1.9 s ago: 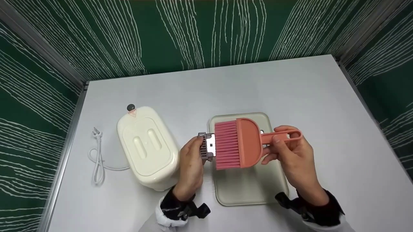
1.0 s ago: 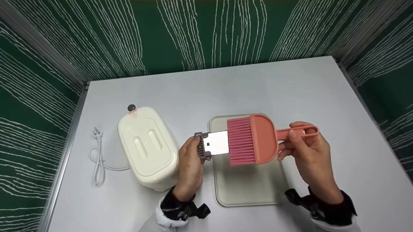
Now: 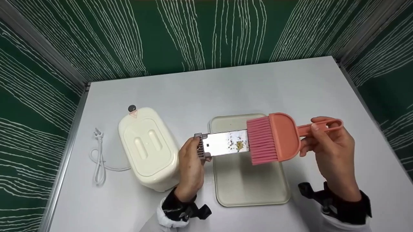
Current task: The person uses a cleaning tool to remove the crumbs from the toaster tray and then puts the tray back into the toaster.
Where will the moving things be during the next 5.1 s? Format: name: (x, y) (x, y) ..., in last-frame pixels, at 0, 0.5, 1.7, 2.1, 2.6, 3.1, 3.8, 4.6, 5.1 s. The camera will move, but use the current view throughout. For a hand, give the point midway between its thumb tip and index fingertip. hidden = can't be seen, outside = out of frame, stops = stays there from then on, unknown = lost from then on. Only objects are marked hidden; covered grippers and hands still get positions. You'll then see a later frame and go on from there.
pink hand brush: (283, 137) (289, 136) (275, 132) (251, 139) (248, 140) (258, 138) (272, 136) (284, 136) (289, 136)
metal toaster crumb tray: (223, 143) (224, 143) (219, 145) (211, 146) (210, 146) (213, 145) (218, 145) (221, 144) (223, 144)
right hand: (320, 124) (328, 122) (312, 123) (287, 130) (282, 131) (292, 127) (308, 125) (319, 124) (325, 122)

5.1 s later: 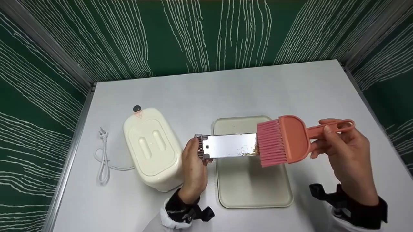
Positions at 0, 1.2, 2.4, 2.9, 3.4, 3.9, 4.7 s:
pink hand brush: (293, 139) (271, 132) (250, 144) (261, 142) (267, 140) (278, 139) (292, 138)
metal toaster crumb tray: (227, 146) (220, 147) (212, 147) (216, 147) (219, 146) (222, 146) (227, 146)
right hand: (330, 125) (308, 125) (284, 136) (296, 133) (305, 129) (317, 125) (331, 123)

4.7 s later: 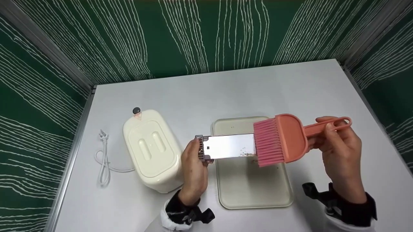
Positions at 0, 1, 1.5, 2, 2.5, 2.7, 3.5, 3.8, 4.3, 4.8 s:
pink hand brush: (290, 138) (302, 136) (272, 134) (246, 143) (241, 146) (244, 145) (262, 141) (272, 141) (282, 140) (291, 140)
metal toaster crumb tray: (226, 146) (229, 146) (219, 148) (207, 149) (204, 149) (207, 148) (216, 148) (220, 147) (224, 147) (227, 147)
right hand: (329, 123) (346, 121) (313, 128) (281, 136) (274, 140) (277, 139) (298, 130) (309, 128) (320, 126) (330, 124)

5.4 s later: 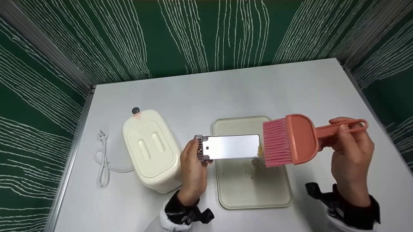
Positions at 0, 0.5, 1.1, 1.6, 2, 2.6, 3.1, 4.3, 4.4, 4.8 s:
pink hand brush: (301, 139) (292, 134) (245, 144) (246, 146) (257, 144) (273, 143) (282, 142) (297, 142) (298, 143) (300, 140)
metal toaster crumb tray: (228, 147) (225, 147) (206, 148) (207, 148) (213, 148) (219, 147) (222, 147) (227, 147) stops
right hand: (343, 123) (335, 124) (282, 136) (281, 138) (293, 133) (310, 129) (320, 127) (336, 125) (338, 125) (342, 123)

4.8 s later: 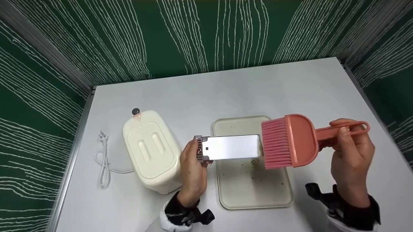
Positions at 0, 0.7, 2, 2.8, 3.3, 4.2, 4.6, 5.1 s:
pink hand brush: (301, 140) (255, 143) (265, 145) (285, 143) (293, 144) (301, 151) (295, 138) (255, 141)
metal toaster crumb tray: (228, 147) (211, 149) (217, 149) (224, 149) (227, 148) (229, 147) (226, 148) (210, 149)
right hand: (342, 124) (293, 135) (301, 133) (324, 129) (332, 129) (343, 130) (340, 128) (294, 134)

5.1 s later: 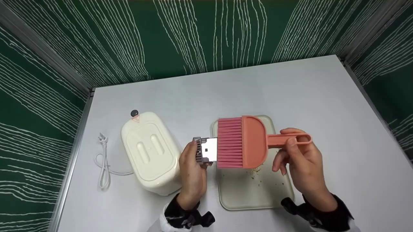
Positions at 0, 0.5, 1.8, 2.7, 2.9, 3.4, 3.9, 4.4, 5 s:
pink hand brush: (254, 142) (241, 148) (264, 145) (287, 142) (290, 142) (294, 143) (299, 150) (279, 142) (244, 147)
metal toaster crumb tray: (209, 150) (203, 150) (215, 150) (224, 149) (225, 149) (227, 149) (227, 148) (220, 149) (204, 150)
right hand: (293, 134) (278, 139) (300, 131) (326, 125) (329, 125) (334, 125) (340, 128) (323, 131) (280, 143)

